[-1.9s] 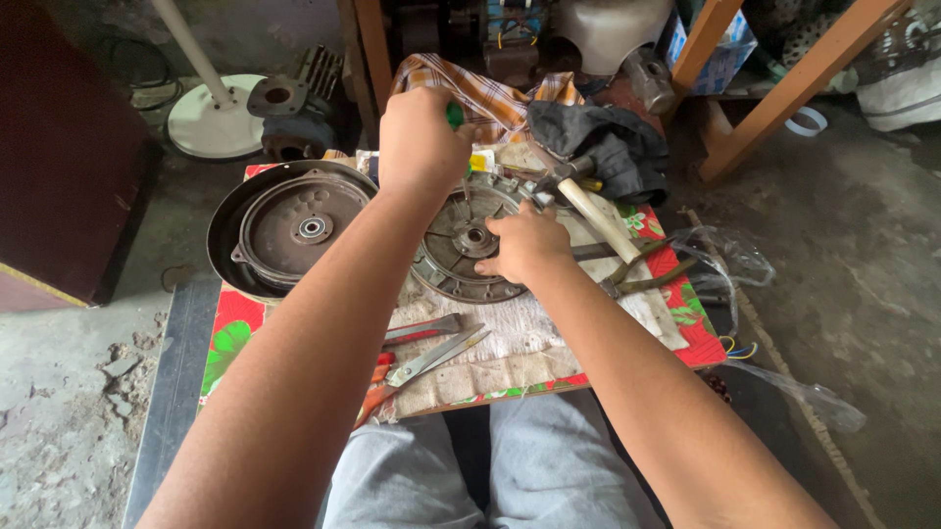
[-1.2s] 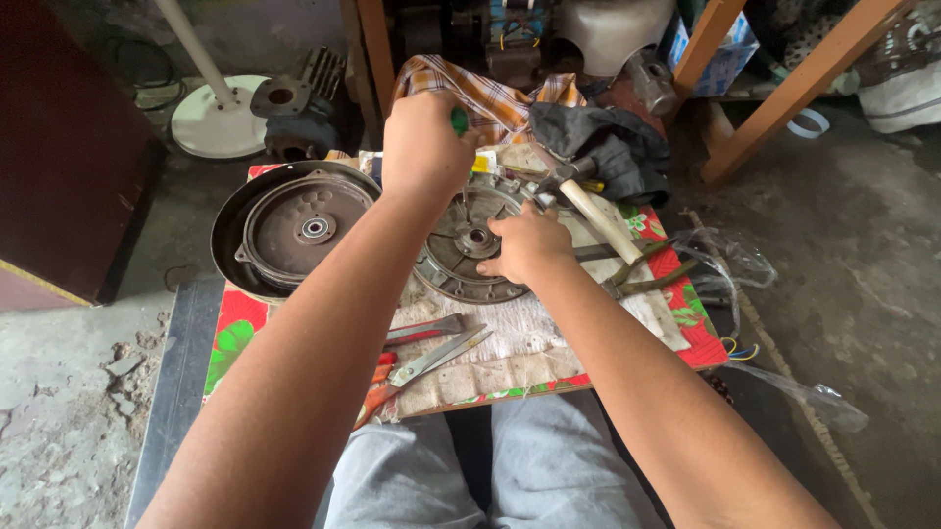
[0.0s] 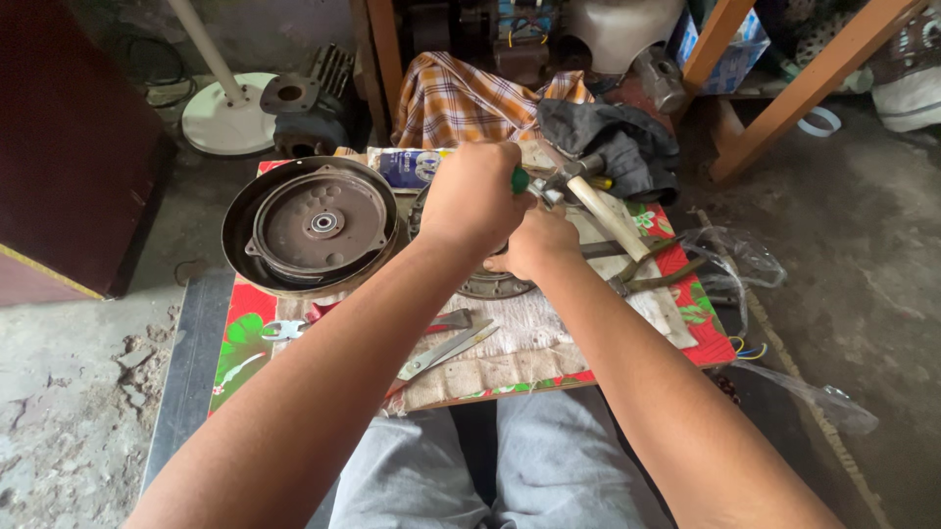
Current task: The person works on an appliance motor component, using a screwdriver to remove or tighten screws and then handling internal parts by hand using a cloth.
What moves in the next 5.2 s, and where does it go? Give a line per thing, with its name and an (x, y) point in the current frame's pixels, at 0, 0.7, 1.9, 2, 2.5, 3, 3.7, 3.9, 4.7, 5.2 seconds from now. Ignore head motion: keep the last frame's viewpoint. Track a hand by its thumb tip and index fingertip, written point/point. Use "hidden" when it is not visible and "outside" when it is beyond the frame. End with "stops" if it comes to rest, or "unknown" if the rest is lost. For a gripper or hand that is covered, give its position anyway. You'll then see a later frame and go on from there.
green-handled screwdriver: (519, 182) (460, 134) hidden hidden hidden hidden hidden hidden hidden hidden
left hand: (529, 203)/(511, 181) (481, 141)/(458, 124) (482, 90)/(487, 127) (483, 89)/(489, 138) (489, 100)/(486, 143) (471, 90)/(489, 129) (481, 94)/(496, 140) (488, 93)/(494, 142) (465, 90)/(480, 117) (479, 85)/(492, 141)
right hand: (487, 267)/(505, 205) (487, 270)/(499, 226) (488, 269)/(499, 223) (488, 270)/(496, 222) (488, 271)/(499, 225) (490, 270)/(499, 223) (488, 269)/(503, 226) (486, 270)/(503, 226) (495, 267)/(514, 226) (489, 266)/(499, 228)

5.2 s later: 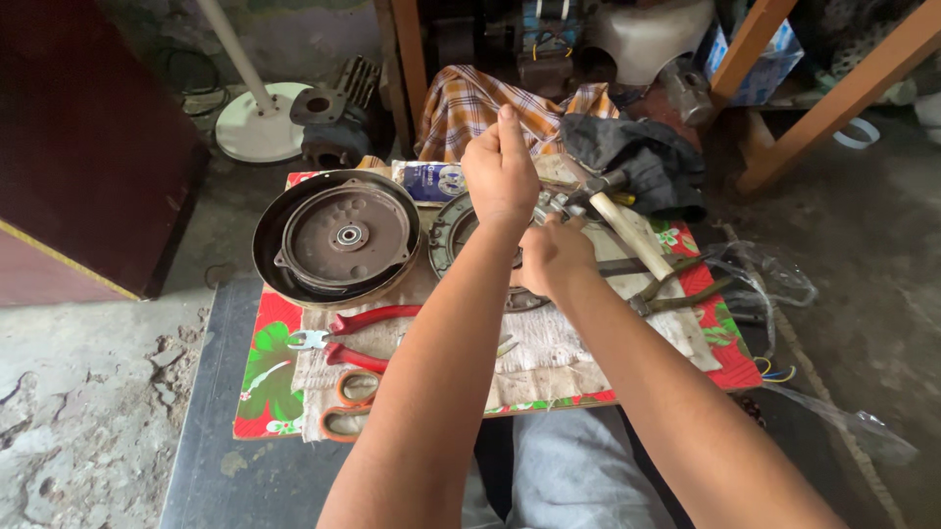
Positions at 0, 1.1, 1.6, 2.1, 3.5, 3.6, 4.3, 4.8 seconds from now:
green-handled screwdriver: hidden (500, 183) (470, 171) hidden hidden hidden hidden hidden
left hand: (506, 105)/(516, 159) (508, 104)/(500, 157) (496, 138)/(485, 178) (475, 115)/(489, 149) (488, 122)/(501, 152) (492, 124)/(509, 153) (488, 137)/(508, 154) (512, 141)/(519, 175)

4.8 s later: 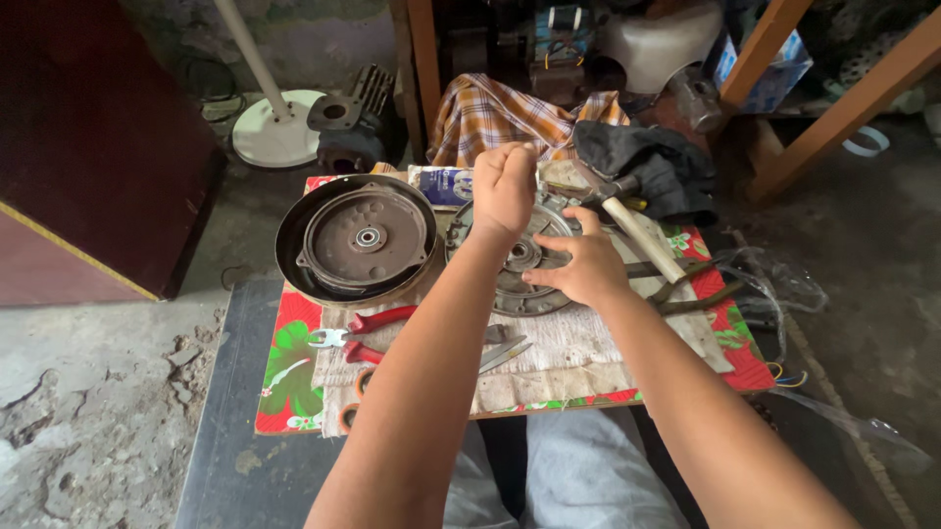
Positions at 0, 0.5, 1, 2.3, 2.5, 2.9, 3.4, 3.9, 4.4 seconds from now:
green-handled screwdriver: hidden (519, 212) hidden (519, 147) (546, 153) (552, 163) (544, 167) hidden hidden
left hand: (526, 146)/(533, 179) (545, 153)/(528, 181) (496, 143)/(506, 169) (543, 122)/(545, 147) (568, 137)/(568, 151) (578, 149)/(574, 168) (566, 155)/(568, 169) (560, 154)/(562, 187) (549, 139)/(554, 170)
right hand: (525, 283)/(538, 241) (529, 284)/(538, 242) (528, 285)/(535, 243) (569, 249)/(561, 225) (581, 245)/(572, 218) (578, 248)/(571, 225) (575, 250)/(569, 228) (574, 251)/(571, 224) (573, 253)/(568, 231)

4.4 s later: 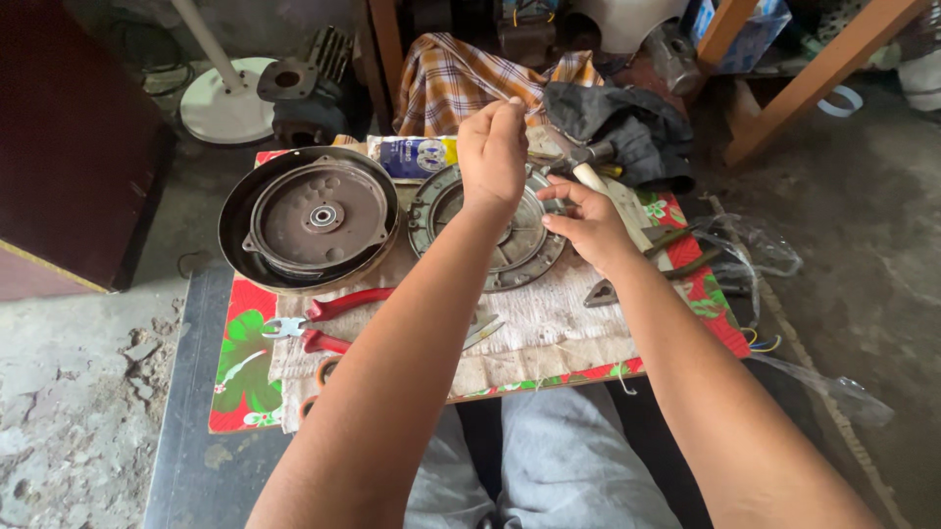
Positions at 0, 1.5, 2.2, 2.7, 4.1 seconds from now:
green-handled screwdriver: hidden hidden hidden (513, 184) (511, 128)
left hand: (514, 100)/(520, 134) (558, 123)/(539, 155) (530, 94)/(539, 126) (534, 93)/(513, 141) (529, 101)/(536, 120)

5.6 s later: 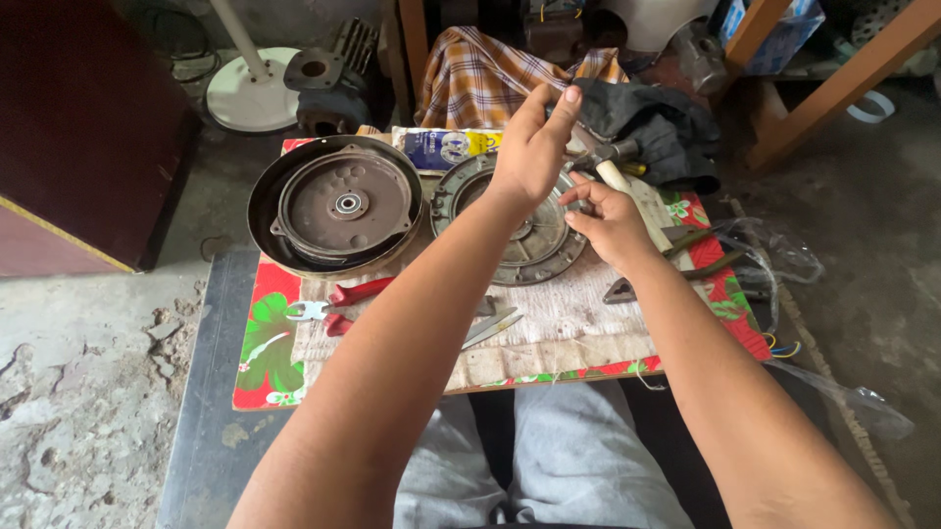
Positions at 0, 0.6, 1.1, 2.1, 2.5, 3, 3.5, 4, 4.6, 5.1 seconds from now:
green-handled screwdriver: (553, 115) (556, 120) (555, 125) (542, 120) (568, 129) (558, 145) (558, 141) (557, 136) (394, 99) (337, 176)
left hand: (574, 92)/(576, 115) (578, 97)/(578, 116) (579, 101)/(577, 124) (565, 97)/(567, 121) (595, 111)/(590, 131) (579, 129)/(578, 136) (583, 110)/(579, 136) (585, 129)/(576, 151) (436, 105)/(414, 80) (384, 188)/(379, 153)

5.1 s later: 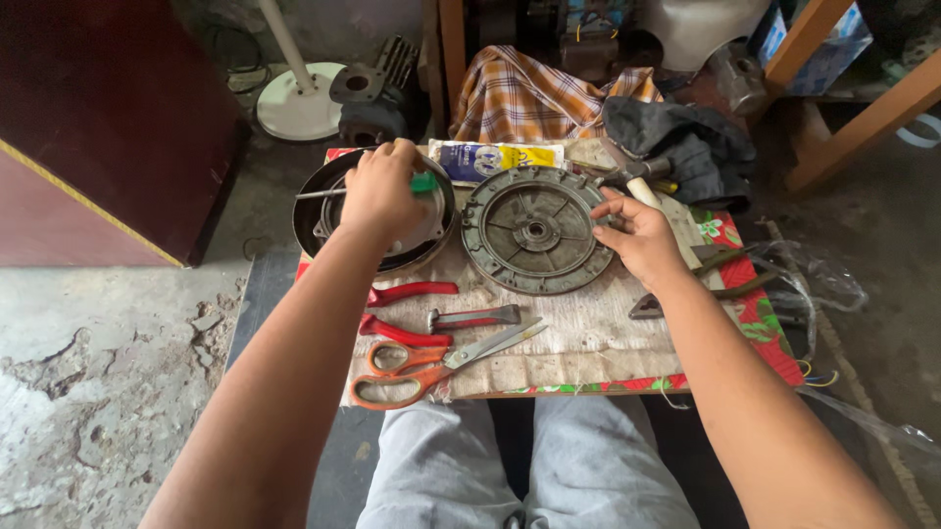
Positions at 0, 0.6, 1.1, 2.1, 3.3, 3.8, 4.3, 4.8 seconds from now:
green-handled screwdriver: (376, 188) (368, 200) (368, 200) (529, 211) (311, 158) (300, 141) (300, 177) (327, 191)
brown round motor cover with bearing: (387, 217) (387, 217) (387, 217) (387, 217) (374, 194) (365, 143) (363, 191) (373, 211)
left hand: (419, 200)/(416, 168) (563, 261)/(508, 197) (538, 244)/(519, 202) (543, 217)/(549, 199) (338, 147)/(340, 170) (316, 110)/(323, 125) (323, 170)/(319, 188) (325, 207)/(319, 218)

